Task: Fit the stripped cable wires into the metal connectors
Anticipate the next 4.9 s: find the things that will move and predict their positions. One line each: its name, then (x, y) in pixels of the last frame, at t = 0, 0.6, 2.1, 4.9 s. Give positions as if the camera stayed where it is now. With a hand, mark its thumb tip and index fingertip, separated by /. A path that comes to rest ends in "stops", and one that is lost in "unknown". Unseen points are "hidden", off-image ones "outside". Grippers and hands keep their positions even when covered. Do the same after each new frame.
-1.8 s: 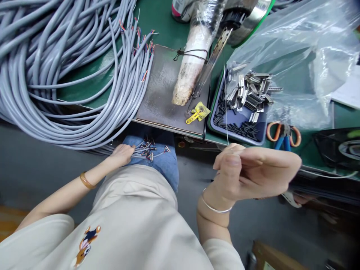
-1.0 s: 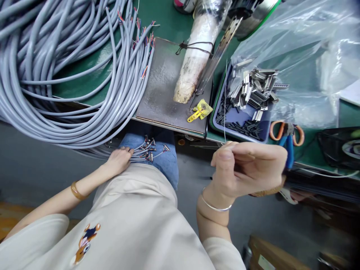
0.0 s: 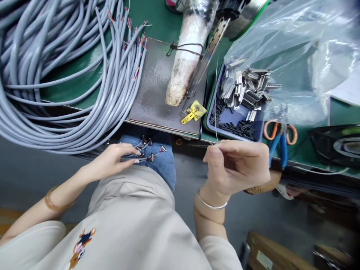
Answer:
gray cable with stripped colored wires: hidden hidden (162, 1) (161, 128)
thin solder wire: (215, 109) (226, 104) hidden hidden
left hand: (136, 158)/(139, 157) (119, 127)/(107, 85) unknown
right hand: (206, 145)/(211, 149) (226, 142)/(236, 144) (276, 134)/(254, 129) unknown

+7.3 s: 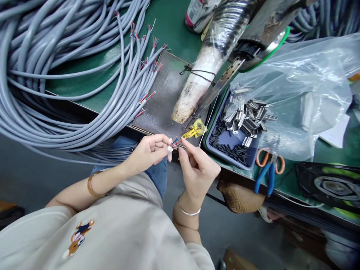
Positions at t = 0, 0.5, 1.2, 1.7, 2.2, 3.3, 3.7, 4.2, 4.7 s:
gray cable with stripped colored wires: (169, 145) (168, 142) (168, 147) (172, 155) (171, 161) (168, 164) (167, 151) stops
left hand: (177, 151)/(172, 149) (179, 145)/(171, 143) (180, 154)/(167, 152) (186, 165)/(169, 162) (178, 169)/(170, 167) (176, 174)/(168, 166) (175, 156)/(165, 152) (175, 156)/(164, 155) (178, 154)/(167, 153)
right hand: (181, 149)/(178, 139) (175, 154)/(173, 156) (179, 153)/(175, 155) (180, 150)/(176, 150) (178, 159)/(173, 158) (175, 160)/(176, 164) (175, 155)/(171, 157) (187, 150)/(182, 147) (183, 156)/(177, 153)

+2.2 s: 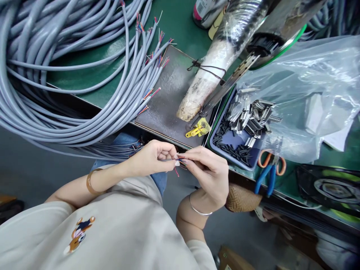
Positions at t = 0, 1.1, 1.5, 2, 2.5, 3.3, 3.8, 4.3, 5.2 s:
gray cable with stripped colored wires: (175, 159) (171, 163) (171, 149) (170, 148) (171, 147) (169, 151) (167, 142) (161, 140) (155, 138)
thin solder wire: (215, 124) (211, 125) (212, 121) (211, 123) (213, 124) (209, 124) (216, 127) (218, 128) (223, 129)
left hand: (181, 167)/(173, 165) (179, 172)/(171, 164) (179, 154)/(169, 150) (179, 154)/(167, 153) (183, 153)/(170, 151) (175, 154)/(170, 156) (176, 146)/(165, 145) (165, 148)/(159, 146) (159, 143)/(155, 142)
right hand: (182, 158)/(177, 157) (179, 158)/(179, 162) (178, 153)/(175, 155) (191, 149)/(186, 146) (187, 154)/(181, 152) (178, 152)/(176, 157) (214, 163)/(206, 153) unknown

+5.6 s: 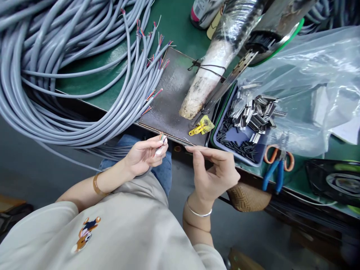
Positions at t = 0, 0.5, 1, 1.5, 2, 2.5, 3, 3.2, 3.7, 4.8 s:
gray cable with stripped colored wires: (162, 139) (170, 146) (170, 148) (171, 150) (168, 147) (196, 178) (177, 139) (183, 143) (177, 141) (180, 131)
metal connector: hidden hidden hidden hidden hidden hidden (244, 143) (207, 151) (192, 154) (194, 132)
thin solder wire: (213, 124) (212, 127) (210, 126) (211, 125) (212, 127) (224, 118) (236, 109) (226, 108) (214, 121) (214, 117)
left hand: (165, 145)/(163, 144) (179, 148)/(168, 150) (179, 152)/(170, 151) (179, 154)/(174, 153) (181, 152)/(172, 149) (198, 180)/(197, 180) (190, 146)/(175, 144) (195, 148)/(180, 146) (190, 146)/(177, 144) (195, 135)/(179, 135)
right hand: (193, 151)/(196, 152) (184, 152)/(180, 148) (178, 152)/(176, 152) (183, 151)/(183, 156) (181, 152)/(179, 157) (264, 137)/(266, 141) (245, 147)/(250, 153) (211, 154)/(215, 161) (193, 153)/(199, 159) (196, 141)/(199, 146)

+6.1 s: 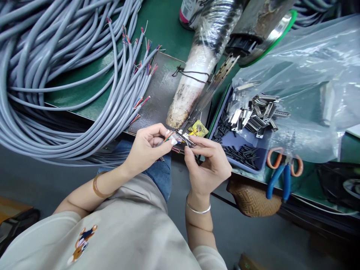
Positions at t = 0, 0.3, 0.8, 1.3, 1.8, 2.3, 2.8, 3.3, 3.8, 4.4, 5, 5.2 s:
gray cable with stripped colored wires: (166, 139) (165, 139) (165, 139) (166, 141) (167, 141) (168, 150) (162, 143) (166, 140) stops
metal connector: (186, 140) (186, 138) (184, 138) (182, 138) (185, 137) (183, 146) (178, 142) (183, 138) stops
thin solder wire: (200, 124) (198, 125) (198, 124) (198, 125) (197, 127) (201, 127) (206, 127) (201, 123) stops
left hand: (183, 143)/(168, 143) (178, 141)/(170, 142) (179, 142)/(171, 143) (175, 141)/(169, 145) (176, 140)/(173, 143) (183, 153)/(175, 151) (176, 147)/(166, 146) (175, 142)/(172, 143) (176, 139)/(174, 142) (176, 142)/(171, 144) stops
right hand: (184, 146)/(187, 151) (182, 145)/(185, 148) (181, 147)/(184, 151) (181, 146)/(185, 152) (180, 141)/(184, 145) (189, 150)/(187, 149) (212, 160)/(224, 158) (183, 147)/(186, 150) (182, 146)/(186, 150) (180, 148)/(182, 152) (182, 146)/(185, 152) (181, 145)/(184, 150)

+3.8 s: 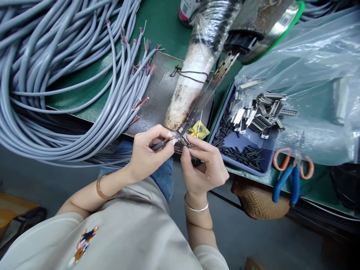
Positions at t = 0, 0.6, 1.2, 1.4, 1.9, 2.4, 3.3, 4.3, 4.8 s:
gray cable with stripped colored wires: (165, 141) (164, 142) (164, 145) (165, 143) (165, 141) (166, 146) (161, 152) (165, 156) (160, 146)
metal connector: (183, 140) (181, 139) (180, 141) (181, 139) (182, 140) (180, 143) (175, 151) (176, 150) (173, 147)
thin solder wire: (200, 124) (201, 123) (200, 125) (199, 125) (197, 126) (203, 124) (201, 131) (204, 130) (209, 134)
left hand: (175, 141)/(173, 144) (175, 144)/(170, 146) (173, 145)/(170, 148) (173, 143)/(171, 146) (175, 141)/(171, 144) (175, 152)/(168, 146) (173, 161)/(162, 156) (176, 162)/(171, 159) (172, 151)/(159, 148)
right hand: (182, 148)/(185, 152) (179, 149)/(181, 155) (181, 148)/(184, 154) (180, 147)/(183, 152) (179, 146)/(181, 151) (185, 150)/(186, 155) (177, 157)/(176, 151) (178, 159)/(178, 161) (214, 172)/(226, 171)

